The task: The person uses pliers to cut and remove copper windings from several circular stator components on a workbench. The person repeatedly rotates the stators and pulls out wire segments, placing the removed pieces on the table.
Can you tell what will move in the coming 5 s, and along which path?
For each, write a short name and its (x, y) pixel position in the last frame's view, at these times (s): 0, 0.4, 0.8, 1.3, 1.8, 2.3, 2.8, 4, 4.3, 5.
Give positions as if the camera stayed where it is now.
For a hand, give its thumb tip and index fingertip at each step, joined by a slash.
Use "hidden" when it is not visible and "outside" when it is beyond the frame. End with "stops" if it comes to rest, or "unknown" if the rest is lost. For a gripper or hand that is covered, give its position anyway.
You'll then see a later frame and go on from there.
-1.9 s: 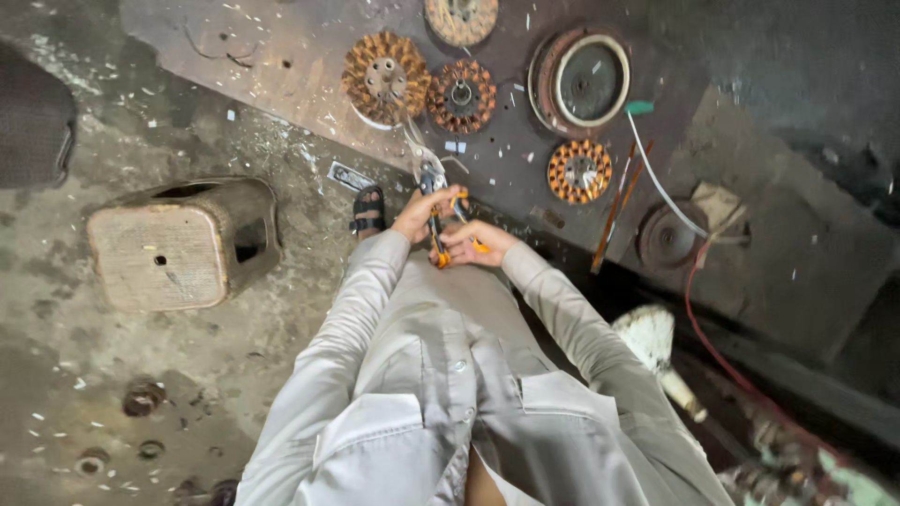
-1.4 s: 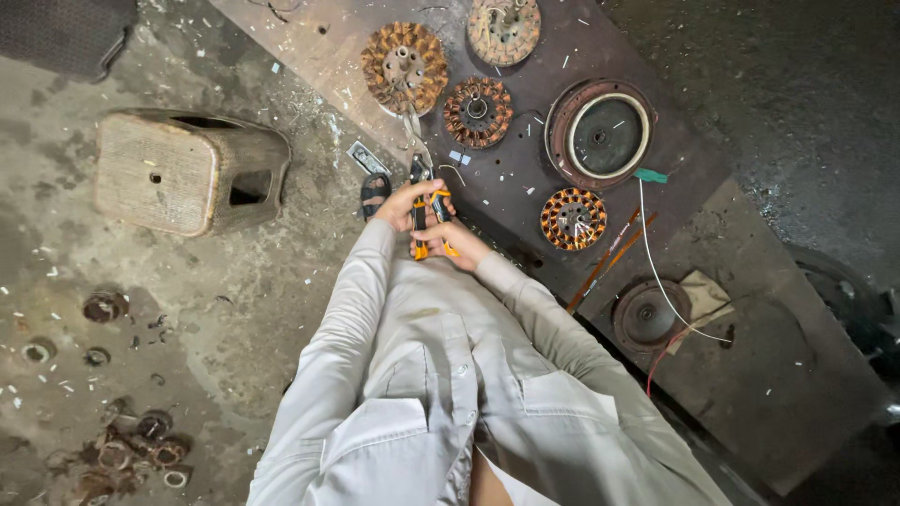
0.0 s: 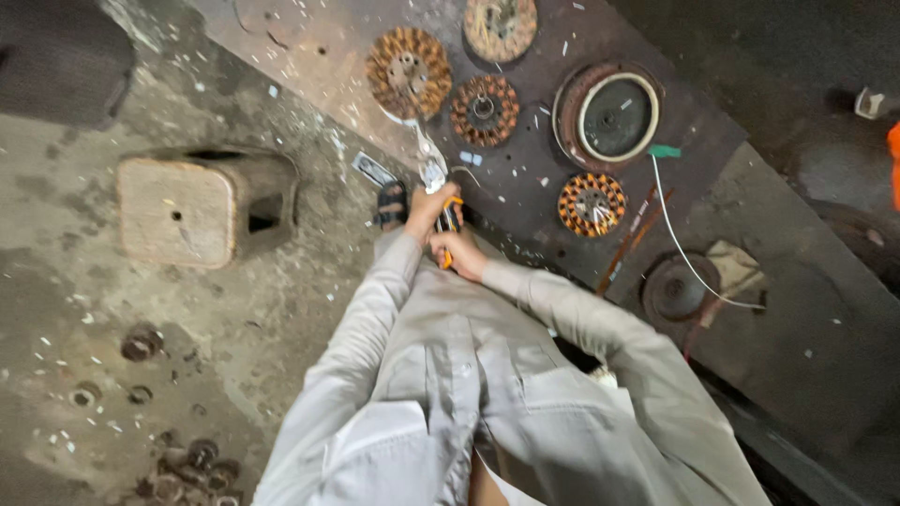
orange and black handled snips: (437, 190) (425, 192) (424, 182) (425, 184) (437, 183) (439, 165) (430, 161) (437, 159) (419, 166) (446, 174)
stator with dark brown copper windings: (408, 73) (408, 73) (408, 73) (408, 73) (408, 73) (423, 45) (425, 35) (415, 40) (416, 44) (408, 47)
left hand: (456, 185)/(456, 191) (443, 187)/(446, 195) (438, 180)/(446, 189) (445, 179)/(444, 190) (413, 135)/(381, 109) (404, 45)/(397, 7) (402, 46)/(390, 8) stops
right hand: (432, 244)/(435, 239) (425, 250)/(420, 235) (426, 236)/(419, 226) (415, 235)/(421, 228) (430, 235)/(428, 229) (440, 205)/(436, 203) (423, 203)/(423, 197) (429, 208)/(424, 211) (406, 224)/(401, 225) (450, 226)/(446, 221)

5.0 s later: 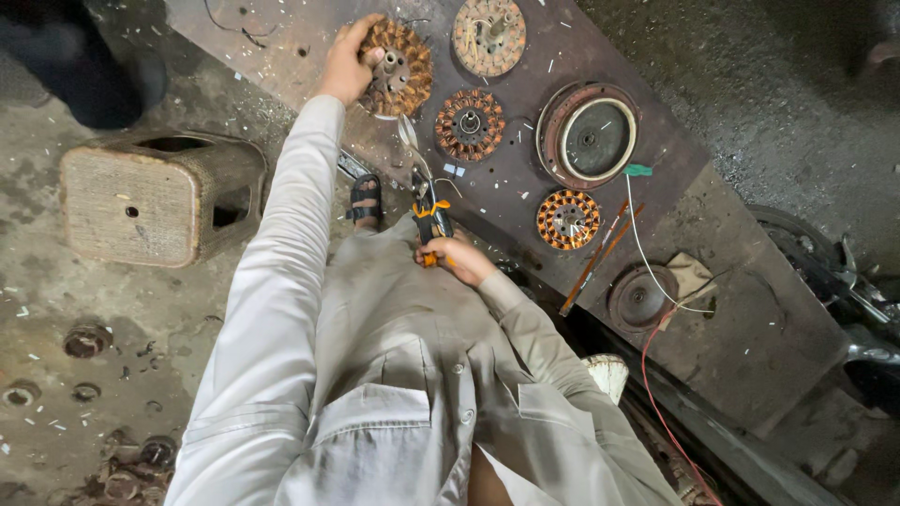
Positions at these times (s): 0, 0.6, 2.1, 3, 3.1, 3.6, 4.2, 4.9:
orange and black handled snips: (425, 193) (423, 186) (409, 189) (413, 181) (410, 182) (407, 183) stops
left hand: (382, 56)/(378, 15) (374, 64)/(374, 26) (428, 187)/(426, 194) stops
right hand: (426, 245)/(422, 240) (428, 228)/(429, 221) (405, 237)/(401, 237) (407, 220)/(397, 230) (402, 223)/(397, 232) (398, 238)/(401, 243) (400, 236)/(400, 240) (402, 237)/(406, 248)

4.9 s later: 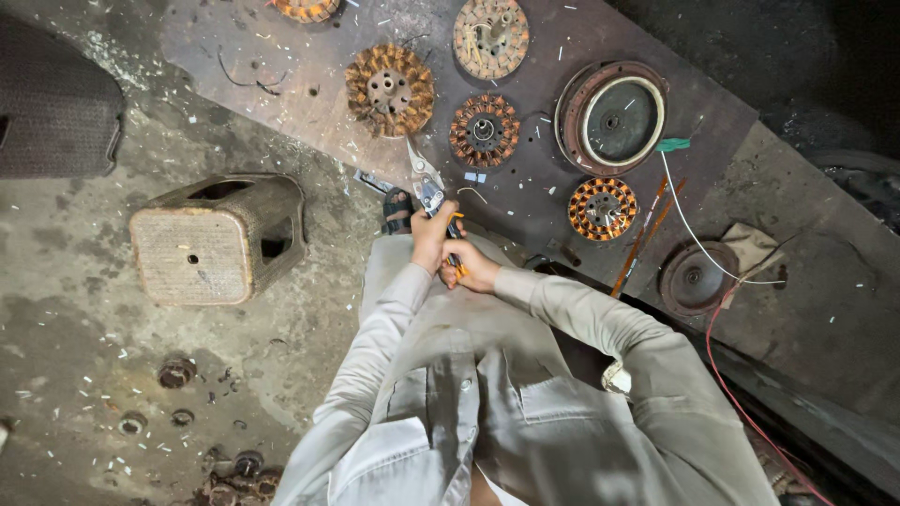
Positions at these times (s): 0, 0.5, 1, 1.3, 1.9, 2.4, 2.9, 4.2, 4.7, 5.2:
orange and black handled snips: (433, 202) (434, 203) (436, 202) (434, 197) (434, 202) (433, 191) (434, 187) (401, 171) (391, 172) (380, 170)
stator with dark brown copper windings: (390, 90) (390, 90) (390, 90) (390, 90) (390, 90) (390, 90) (390, 90) (429, 46) stops
left hand: (455, 200)/(454, 208) (446, 203)/(457, 209) (448, 199)/(459, 206) (454, 197)/(454, 202) (449, 200)/(446, 203) (447, 186)/(450, 192) (396, 131)/(368, 104) (427, 14)/outside stops
right hand: (440, 252)/(446, 262) (443, 254)/(435, 257) (446, 251)/(437, 254) (441, 253)/(441, 260) (433, 254)/(433, 259) (427, 237)/(428, 244) (435, 230)/(427, 237) (379, 209)/(381, 208) (363, 198)/(360, 192) (348, 193)/(348, 195)

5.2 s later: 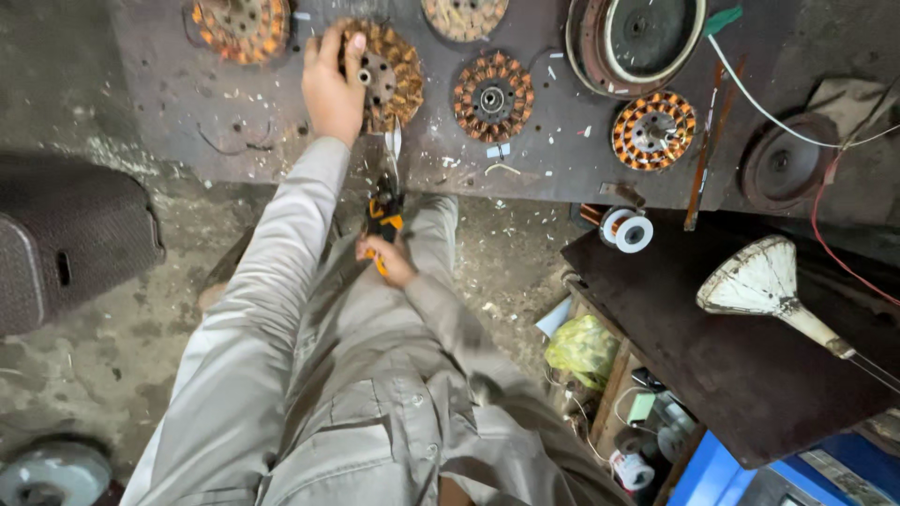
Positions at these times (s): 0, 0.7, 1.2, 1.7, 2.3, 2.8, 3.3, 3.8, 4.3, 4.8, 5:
orange and black handled snips: (387, 201) (397, 202) (399, 201) (506, 221) (563, 324) (537, 358) hidden hidden hidden hidden hidden
stator with dark brown copper windings: (373, 76) (370, 66) (372, 67) (415, 83) (431, 137) (445, 139) (425, 140) (354, 166) (300, 165) (309, 120) (309, 120)
stator with orange windings and long shaft: (242, 22) (242, 22) (242, 22) (242, 22) (242, 22) (242, 22) (242, 22) (242, 22) (242, 22) (242, 22) (288, 48)
left hand: (358, 38)/(345, 20) (355, 32)/(344, 12) (359, 31)/(347, 10) (388, 58)/(380, 34) (444, 124)/(389, 81) (439, 123)/(404, 100) (422, 123)/(384, 95) (341, 140)/(311, 141) (302, 150)/(278, 167) (266, 55)/(239, 20) (291, 42)/(284, 11)
right hand: (365, 238)/(366, 238) (392, 253)/(391, 260) (390, 253)/(387, 254) (489, 267)/(492, 260) (547, 319)/(537, 320) (524, 357)/(513, 360) (543, 337)/(531, 337) (519, 314)/(516, 319) (487, 295)/(488, 300) (426, 300)/(430, 307) (413, 305)/(418, 314)

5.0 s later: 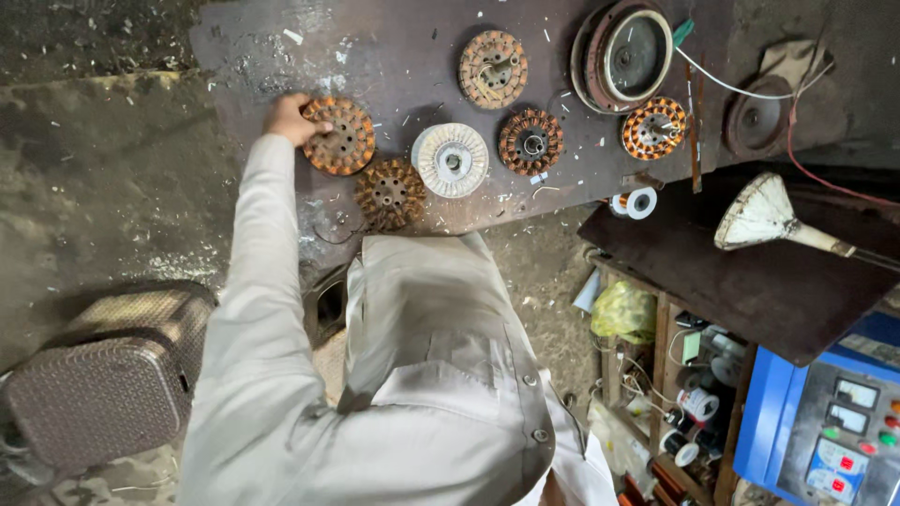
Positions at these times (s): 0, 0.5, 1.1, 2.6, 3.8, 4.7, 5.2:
orange and black handled snips: hidden hidden (535, 291) (520, 244) (518, 249) (489, 275) (523, 263)
stator with orange windings and long shaft: (337, 135) (334, 128) (442, 149) (449, 149) (475, 172) (505, 162) (489, 169)
left hand: (330, 129)/(312, 104) (328, 112)/(316, 109) (430, 152)/(424, 147) (491, 139)/(475, 147) (470, 129)/(461, 131) (486, 115)/(474, 126) (472, 122)/(462, 136)
right hand: (503, 328)/(505, 335) (510, 330)/(512, 338) (524, 325)/(527, 331) (536, 277)/(536, 280) (535, 278)/(533, 273) (508, 309)/(494, 297) (540, 294)/(533, 294)

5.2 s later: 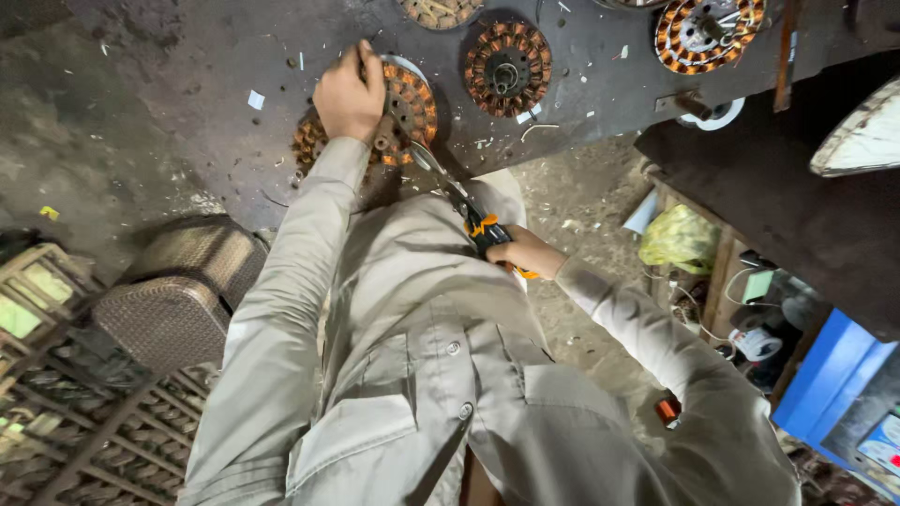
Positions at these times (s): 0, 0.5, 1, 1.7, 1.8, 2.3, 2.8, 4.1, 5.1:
orange and black handled snips: (475, 216) (475, 188) (467, 210) (471, 213) (459, 218) (471, 199) (538, 183) (541, 209) (514, 220)
stator with orange windings and long shaft: (394, 112) (390, 92) (398, 101) (381, 111) (373, 128) (401, 121) (409, 126) (436, 130) (426, 144)
left hand: (366, 46)/(367, 64) (369, 40)/(366, 56) (374, 42)/(367, 41) (368, 53)/(350, 46) (361, 69)/(349, 63) (371, 66)/(364, 68) (426, 160)/(417, 142) (408, 85)/(408, 87) (398, 92)/(398, 98)
right hand: (489, 256)/(487, 253) (490, 235)/(491, 220) (479, 248)/(471, 229) (484, 246)/(483, 245) (498, 234)/(499, 232) (479, 238)/(484, 227) (550, 233)/(558, 198) (547, 255)/(559, 238) (519, 251)/(517, 239)

